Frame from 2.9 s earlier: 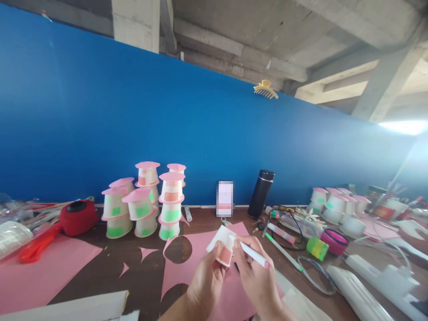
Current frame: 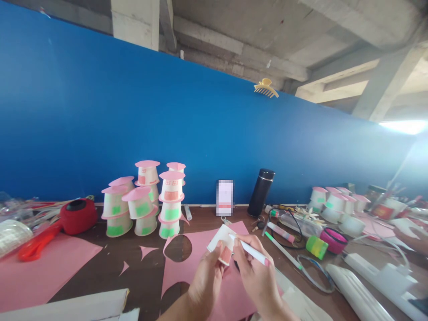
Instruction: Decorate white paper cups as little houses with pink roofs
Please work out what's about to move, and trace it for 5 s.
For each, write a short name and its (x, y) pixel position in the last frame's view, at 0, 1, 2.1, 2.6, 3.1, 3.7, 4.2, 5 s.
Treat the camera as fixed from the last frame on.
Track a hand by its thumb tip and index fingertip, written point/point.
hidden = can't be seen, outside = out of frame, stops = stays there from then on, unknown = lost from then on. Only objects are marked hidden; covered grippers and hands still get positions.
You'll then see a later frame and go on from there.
left hand: (220, 242)/(229, 236) (220, 242)/(229, 237) (222, 242)/(231, 240) (223, 242)/(231, 239) (222, 241)/(231, 241) (218, 238)/(219, 249) (221, 240)/(222, 252) (223, 242)/(224, 249)

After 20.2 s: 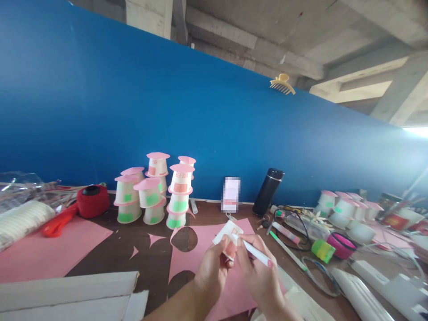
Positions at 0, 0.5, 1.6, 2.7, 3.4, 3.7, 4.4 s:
pink marker with white barrel: (254, 251) (255, 251) (265, 254) (260, 251) stops

